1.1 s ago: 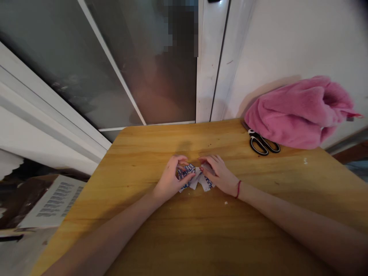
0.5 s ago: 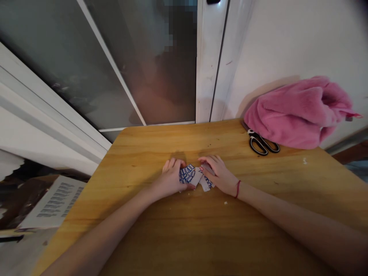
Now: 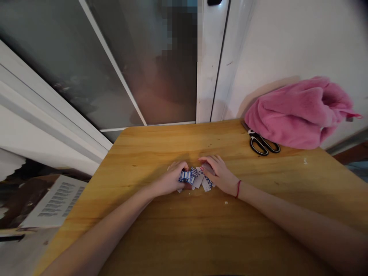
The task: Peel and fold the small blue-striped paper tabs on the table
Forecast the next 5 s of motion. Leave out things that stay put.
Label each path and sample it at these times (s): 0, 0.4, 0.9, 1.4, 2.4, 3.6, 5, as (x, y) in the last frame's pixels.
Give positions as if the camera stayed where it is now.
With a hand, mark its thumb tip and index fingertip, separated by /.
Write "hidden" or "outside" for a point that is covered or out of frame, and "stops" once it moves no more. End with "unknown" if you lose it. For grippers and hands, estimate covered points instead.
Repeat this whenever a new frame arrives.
left hand: (191, 187)/(187, 175) (187, 184)/(189, 176) (174, 168)/(183, 163) (191, 173)/(192, 167) (185, 167)/(184, 160) (183, 167)/(179, 164) (187, 169)/(186, 170)
right hand: (202, 168)/(199, 162) (202, 167)/(200, 162) (202, 167)/(200, 163) (202, 168)/(199, 164) (204, 169)/(198, 165) (201, 173)/(198, 162) (212, 165)/(207, 170)

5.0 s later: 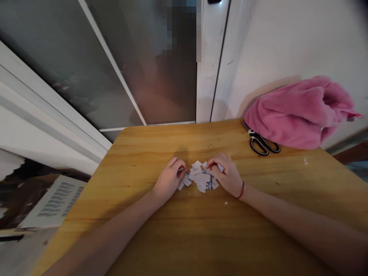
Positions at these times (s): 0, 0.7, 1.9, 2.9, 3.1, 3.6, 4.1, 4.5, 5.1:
pile of small paper tabs: (199, 176) (200, 177) (202, 177) (204, 177) (202, 176) (196, 169) stops
left hand: (186, 169)/(186, 170) (189, 173)/(191, 171) (202, 196)/(211, 182) (199, 188)/(204, 175) (197, 182)/(199, 170) (196, 178)/(192, 160) (195, 178)/(193, 160) (194, 177)/(192, 160) (192, 174)/(190, 157)
right hand: (212, 165)/(207, 170) (205, 166)/(197, 163) (213, 168)/(200, 163) (212, 163)/(205, 158) (211, 165)/(203, 159) (200, 173)/(199, 158) (201, 172)/(199, 157) (202, 170)/(199, 156) (202, 170)/(198, 161)

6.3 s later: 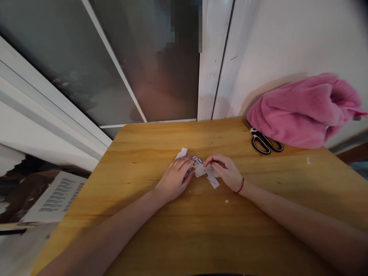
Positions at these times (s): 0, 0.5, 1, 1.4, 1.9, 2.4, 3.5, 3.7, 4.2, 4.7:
pile of small paper tabs: (198, 168) (199, 169) (200, 169) (203, 169) (202, 169) (203, 173) (203, 173) (204, 173) (199, 167) (195, 166)
left hand: (193, 172)/(197, 162) (196, 180)/(205, 171) (197, 180)/(205, 173) (197, 180)/(205, 172) (197, 180)/(204, 173) (198, 185)/(207, 177) (198, 184)/(207, 177) (198, 184)/(207, 177) (192, 173)/(198, 166) (183, 172)/(190, 161)
right hand: (211, 161)/(206, 167) (204, 165)/(199, 157) (207, 163)/(201, 158) (211, 157)/(210, 153) (211, 164)/(205, 162) (208, 163)/(203, 155) (207, 162)/(203, 159) (210, 158)/(207, 154) (209, 164)/(202, 161) (206, 173)/(196, 170)

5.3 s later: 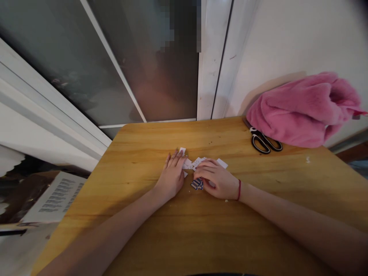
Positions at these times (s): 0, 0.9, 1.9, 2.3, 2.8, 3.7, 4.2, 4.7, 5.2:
left hand: (180, 170)/(188, 159) (181, 170)/(188, 160) (185, 167)/(188, 159) stops
right hand: (204, 181)/(194, 181) (204, 188)/(189, 179) (206, 168)/(196, 164) (199, 193)/(196, 181) (195, 194)/(197, 177) (196, 198)/(195, 180) (201, 187)/(190, 176) stops

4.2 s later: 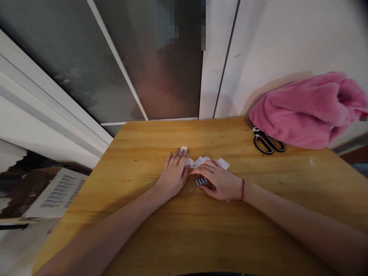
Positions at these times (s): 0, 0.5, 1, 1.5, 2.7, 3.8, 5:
pile of small paper tabs: (195, 163) (195, 163) (195, 163) (195, 163) (191, 166) (205, 181) (206, 188)
blue-striped paper tab: (201, 182) (201, 182) (202, 182) (206, 169) (212, 166) hidden hidden
left hand: (189, 166)/(190, 158) (189, 166)/(190, 158) (189, 166)/(190, 159) (188, 166)/(190, 158) (178, 152)/(184, 153) (207, 186)/(206, 163) (207, 198)/(217, 187)
right hand: (203, 186)/(192, 175) (202, 184)/(191, 175) (202, 183)/(192, 177) (205, 170)/(198, 167) (207, 166)/(202, 167) (214, 154)/(205, 144) (218, 148)/(211, 150)

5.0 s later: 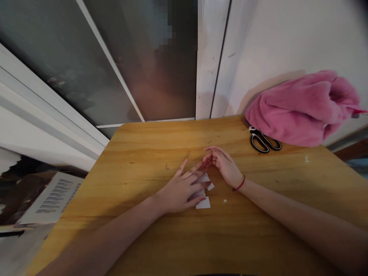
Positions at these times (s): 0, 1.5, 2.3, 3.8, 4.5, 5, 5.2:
pile of small paper tabs: (202, 189) (196, 190) (193, 194) (187, 192) (180, 180) (186, 183) (189, 178)
left hand: (204, 199)/(213, 187) (199, 194)/(200, 188) (204, 201)/(196, 189) (196, 185)/(185, 193) (178, 157)/(179, 164) (183, 160)/(186, 165) (187, 162)/(189, 163)
right hand: (213, 149)/(207, 151) (211, 151)/(210, 148) (210, 152)/(208, 149) (210, 153)/(208, 151) (197, 188)/(183, 177) (197, 189)/(183, 182) (197, 180)/(189, 176)

